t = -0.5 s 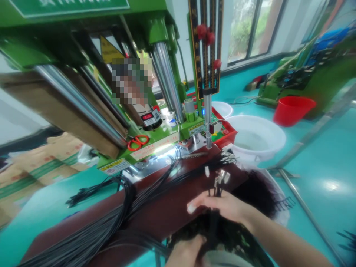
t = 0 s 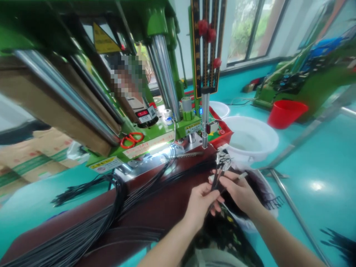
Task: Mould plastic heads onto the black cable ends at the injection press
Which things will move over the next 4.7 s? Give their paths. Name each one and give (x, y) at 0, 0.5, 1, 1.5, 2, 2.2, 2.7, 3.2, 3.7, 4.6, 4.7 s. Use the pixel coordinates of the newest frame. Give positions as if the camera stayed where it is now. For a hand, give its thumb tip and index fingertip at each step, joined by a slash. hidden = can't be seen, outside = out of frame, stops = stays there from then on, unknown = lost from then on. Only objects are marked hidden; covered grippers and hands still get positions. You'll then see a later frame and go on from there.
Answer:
bunch of black cables: (212, 194) (216, 198) (218, 201) (215, 201) (185, 201) (186, 202) (198, 202) (199, 205) (193, 210) stops
metal connector jig bar: (189, 155) (189, 155) (189, 155) (189, 155) (187, 156) (187, 162) (197, 167) (198, 168) (200, 168) (195, 169) (195, 169)
left hand: (220, 190)/(217, 194) (221, 189)/(218, 194) (221, 187)/(227, 197) (219, 179)/(226, 190) (185, 182)/(188, 187) (185, 181)/(189, 184) (204, 186)/(204, 188) (205, 187)/(204, 189) (198, 181)/(197, 184) stops
right hand: (219, 176)/(213, 171) (223, 174)/(218, 169) (212, 173)/(201, 166) (204, 178)/(197, 185) (194, 158)/(191, 157) (197, 166)/(197, 167) (205, 173)/(200, 176) (205, 177)/(200, 174) (206, 176)/(202, 168) (204, 179)/(200, 171) (204, 178)/(201, 171)

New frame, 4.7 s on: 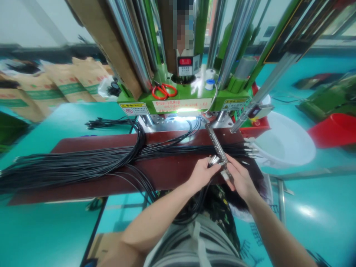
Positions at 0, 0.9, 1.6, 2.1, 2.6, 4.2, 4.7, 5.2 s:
metal connector jig bar: (219, 150) (217, 151) (216, 151) (213, 153) (224, 153) (218, 155) (215, 158) (215, 156)
left hand: (221, 164)/(218, 167) (215, 161)/(210, 165) (217, 162)/(209, 166) (216, 162)/(207, 166) (198, 149)/(198, 154) (201, 149)/(200, 152) (209, 152)/(203, 160) (205, 146)/(203, 155)
right hand: (227, 163)/(223, 154) (226, 163)/(221, 154) (225, 164)/(221, 155) (221, 166)/(217, 155) (234, 165)/(227, 156) (226, 165)/(221, 156) (224, 168)/(219, 158) (223, 166)/(219, 157)

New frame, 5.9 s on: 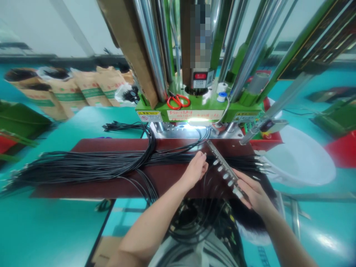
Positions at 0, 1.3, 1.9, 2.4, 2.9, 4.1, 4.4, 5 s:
bunch of black cables: (211, 193) (215, 178) (207, 167) (211, 168) stops
bunch of black cables: (205, 136) (205, 136) (205, 136) (205, 136) (205, 136) (205, 133) (205, 132) (214, 139)
metal connector jig bar: (226, 167) (229, 153) (209, 144) (212, 145) stops
left hand: (208, 154)/(203, 163) (196, 158)/(197, 156) (190, 144)/(190, 144) (191, 147)/(190, 147) (192, 147)/(191, 147) (194, 122)/(198, 123) (196, 122)/(197, 120) (210, 126)/(218, 128)
right hand: (236, 179)/(230, 170) (239, 160)/(235, 158) (217, 141)/(216, 142) unknown

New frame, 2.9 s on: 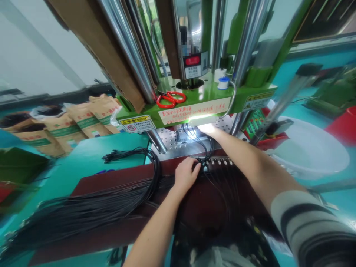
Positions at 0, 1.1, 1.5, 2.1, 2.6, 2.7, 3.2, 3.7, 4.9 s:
bunch of black cables: (225, 185) (225, 185) (225, 185) (225, 185) (225, 185) (225, 185) (225, 185) (225, 185) (216, 152)
bunch of black cables: (209, 147) (209, 145) (209, 144) (220, 151) (215, 194) (189, 204) (102, 158) (135, 152) hidden
metal connector jig bar: hidden hidden hidden hidden (212, 129) (213, 134) (216, 145) (211, 147) hidden
left hand: (199, 164)/(198, 164) (196, 137)/(201, 137) (198, 137)/(198, 134) (214, 140)/(222, 140) (224, 197)/(224, 208) (190, 193)/(191, 207) (94, 150)/(91, 155) (121, 144)/(126, 157) (214, 145)/(219, 149)

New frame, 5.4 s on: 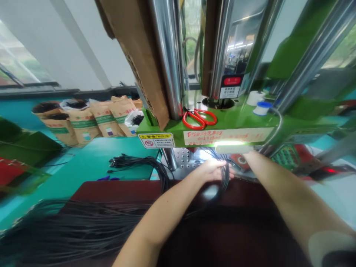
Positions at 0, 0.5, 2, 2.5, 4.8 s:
bunch of black cables: (225, 174) (223, 170) (218, 168) (219, 171) (219, 168)
left hand: (227, 162)/(232, 166) (211, 151)/(212, 153) (206, 151)/(206, 149) (213, 152)/(212, 151) outside

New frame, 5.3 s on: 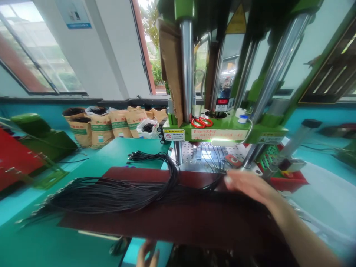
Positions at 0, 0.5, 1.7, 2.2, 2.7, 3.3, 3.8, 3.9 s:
right hand: (234, 179)/(227, 186) (286, 252)/(284, 236) (283, 251)/(284, 248) (280, 249)/(282, 242) (295, 234)/(290, 225) (284, 193)/(279, 195) (305, 202)/(299, 197) (310, 210)/(305, 202)

